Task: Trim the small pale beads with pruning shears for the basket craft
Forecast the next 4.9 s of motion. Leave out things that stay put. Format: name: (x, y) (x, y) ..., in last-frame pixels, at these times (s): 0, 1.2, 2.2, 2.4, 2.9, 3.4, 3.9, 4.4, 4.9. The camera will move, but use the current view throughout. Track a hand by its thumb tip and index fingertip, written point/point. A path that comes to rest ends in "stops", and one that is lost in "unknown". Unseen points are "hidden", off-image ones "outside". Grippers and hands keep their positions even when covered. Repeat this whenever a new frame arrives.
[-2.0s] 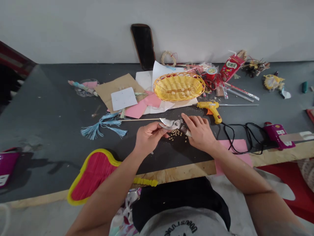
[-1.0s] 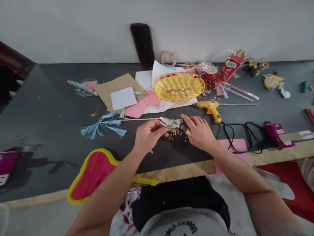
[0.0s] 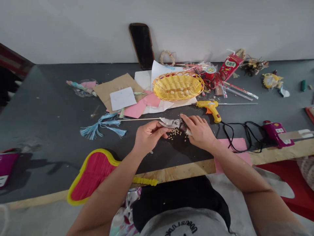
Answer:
left hand: (170, 128)/(168, 130) (168, 127)/(168, 131) (169, 127)/(169, 132) (169, 127)/(169, 133) (169, 137)/(167, 140) (169, 131)/(169, 133) (166, 128)/(167, 131) (171, 127)/(168, 131) (172, 128)/(168, 132)
right hand: (191, 133)/(181, 116) (190, 131)/(181, 115) (190, 133)/(180, 118) (190, 133)/(180, 119) (190, 134)/(178, 116) (189, 131)/(179, 117) (188, 129)/(183, 121) (188, 130)/(182, 122) (187, 130)/(182, 124)

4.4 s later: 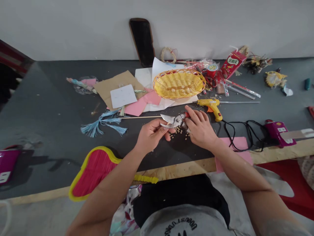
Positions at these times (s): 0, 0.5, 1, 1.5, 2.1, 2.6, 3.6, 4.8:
left hand: (171, 125)/(169, 129) (173, 126)/(169, 131) (173, 126)/(171, 131) (172, 129)/(169, 137) (172, 128)/(171, 132) (171, 128)/(170, 133) (169, 124)/(165, 125) (172, 126)/(169, 131)
right hand: (189, 128)/(183, 121) (188, 129)/(182, 122) (190, 131)/(181, 115) (189, 130)/(179, 113) (191, 131)/(180, 115) (190, 130)/(180, 112) (189, 128)/(184, 121) (190, 131)/(180, 115)

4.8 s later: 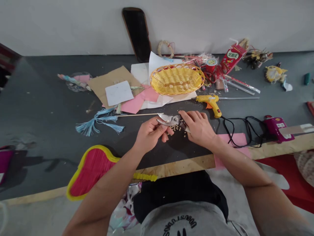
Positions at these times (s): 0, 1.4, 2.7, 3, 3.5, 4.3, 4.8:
metal pruning shears with red and white handles: (175, 120) (176, 120) (175, 121) (175, 121) (176, 118) (176, 121) (173, 126)
right hand: (189, 128)/(179, 112) (187, 129)/(179, 109) (190, 129)/(178, 113) (190, 130)/(178, 114) (188, 128)/(179, 109) (189, 129)/(177, 112) (186, 130)/(174, 118)

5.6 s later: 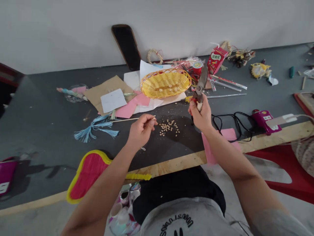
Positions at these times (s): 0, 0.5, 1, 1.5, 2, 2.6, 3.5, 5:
metal pruning shears with red and white handles: (199, 91) (204, 91) (198, 91) (175, 108) (173, 109) (180, 107) (168, 117) (167, 120)
left hand: (157, 121)/(155, 121) (176, 105)/(177, 105) (172, 111)/(174, 111) (164, 123)/(166, 123) (157, 120)/(155, 120) (153, 119)/(153, 119) (153, 120)/(154, 122) (157, 122)/(158, 127)
right hand: (190, 100)/(193, 91) (197, 99)/(196, 92) (189, 101)/(189, 93) (175, 116)/(181, 117) (173, 118)/(185, 121) (181, 121)/(182, 122) (179, 126)/(172, 120) (177, 125)/(171, 113)

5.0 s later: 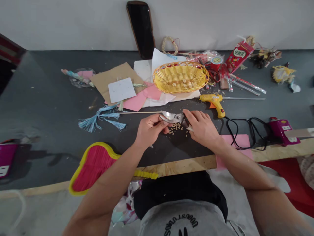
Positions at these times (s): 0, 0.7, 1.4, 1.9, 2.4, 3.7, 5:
right hand: (189, 125)/(183, 111) (190, 125)/(182, 109) (191, 126)/(182, 110) (191, 128)/(182, 109) (191, 125)/(183, 112) (188, 126)/(184, 120) (189, 126)/(181, 110)

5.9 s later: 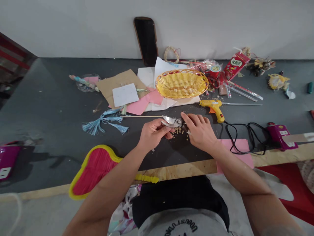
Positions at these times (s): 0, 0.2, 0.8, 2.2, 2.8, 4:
right hand: (190, 131)/(181, 114) (190, 133)/(180, 115) (191, 132)/(183, 114) (189, 131)/(184, 125) (190, 133)/(182, 117) (188, 132)/(181, 114)

